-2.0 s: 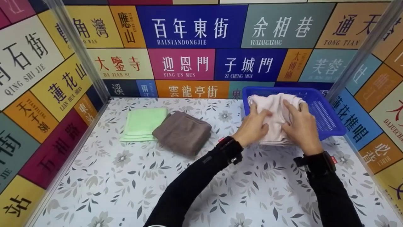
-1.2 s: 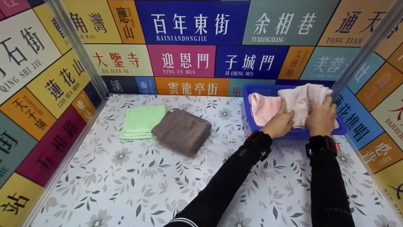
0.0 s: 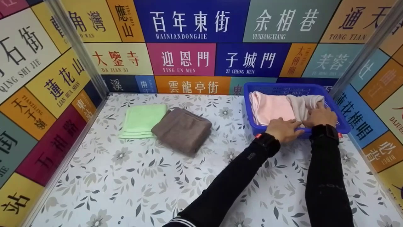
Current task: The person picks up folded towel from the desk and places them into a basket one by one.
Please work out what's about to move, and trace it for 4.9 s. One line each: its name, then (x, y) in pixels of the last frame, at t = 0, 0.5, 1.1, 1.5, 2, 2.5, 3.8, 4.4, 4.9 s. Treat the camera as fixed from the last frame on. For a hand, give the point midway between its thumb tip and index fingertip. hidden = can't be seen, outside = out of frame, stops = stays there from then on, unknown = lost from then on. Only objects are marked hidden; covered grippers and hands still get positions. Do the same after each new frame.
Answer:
pale beige folded towel: (305, 107) (304, 109) (305, 108) (262, 109) stops
blue plastic basket: (295, 110) (295, 110) (295, 110) (294, 111) (293, 111) (287, 112) (244, 110) stops
left hand: (307, 124) (305, 126) (305, 126) (307, 124) (232, 122) (188, 131) (189, 132) (193, 128) (190, 131)
right hand: (311, 113) (308, 118) (309, 117) (329, 104) (340, 110) (332, 109) (285, 106) (284, 105) (290, 104)

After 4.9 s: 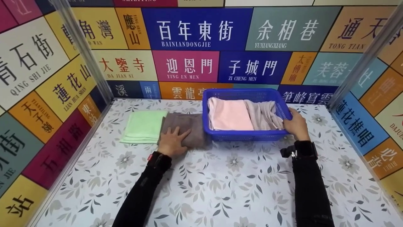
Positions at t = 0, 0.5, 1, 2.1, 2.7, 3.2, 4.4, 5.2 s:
brown folded towel: (184, 131) (185, 146) (186, 165) (201, 169) (226, 172) (230, 172) (245, 150) (262, 116)
left hand: (194, 136) (194, 152) (195, 174) (194, 158) (217, 161) (219, 162) (233, 141) (252, 107)
right hand: (292, 110) (291, 111) (291, 111) (299, 115) (266, 145) (245, 156) (257, 135) (276, 101)

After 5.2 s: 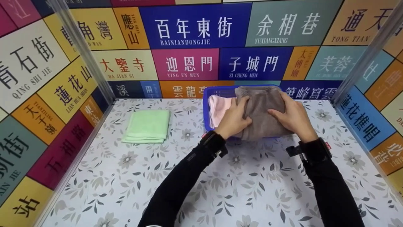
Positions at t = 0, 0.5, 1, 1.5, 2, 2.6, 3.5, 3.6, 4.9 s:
light green folded towel: (147, 126) (147, 126) (147, 126) (147, 126) (147, 126) (147, 126) (147, 126) (147, 126) (173, 124)
left hand: (253, 105) (260, 106) (261, 113) (260, 110) (261, 112) (261, 113) (222, 99) (186, 98) (170, 125)
right hand: (278, 98) (283, 92) (281, 96) (276, 103) (273, 107) (273, 106) (288, 101) stops

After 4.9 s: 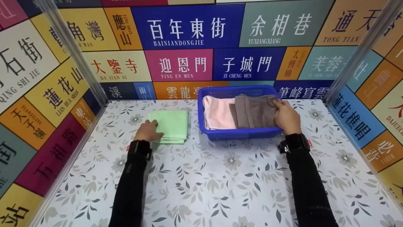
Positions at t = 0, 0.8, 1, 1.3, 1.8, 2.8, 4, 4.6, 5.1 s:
light green folded towel: (167, 126) (175, 133) (176, 142) (178, 158) (178, 162) (218, 168) (219, 169) (218, 170) (222, 167)
left hand: (164, 127) (171, 136) (171, 144) (172, 160) (173, 165) (212, 163) (213, 165) (215, 167) (216, 165)
right hand: (280, 102) (280, 102) (280, 101) (280, 102) (280, 102) (282, 100) (238, 152) (230, 155) (235, 151)

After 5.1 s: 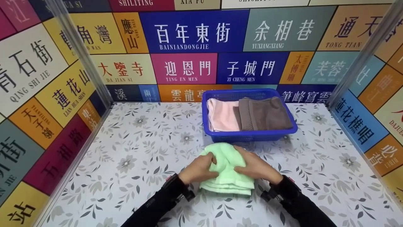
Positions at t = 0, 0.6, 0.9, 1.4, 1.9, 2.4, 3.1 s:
light green folded towel: (226, 168) (229, 159) (232, 149) (251, 118) (263, 108) (264, 111) (260, 113)
left hand: (220, 167) (222, 158) (226, 148) (244, 124) (257, 115) (258, 117) (255, 114)
right hand: (238, 153) (242, 143) (247, 134) (264, 116) (279, 107) (278, 106) (274, 107)

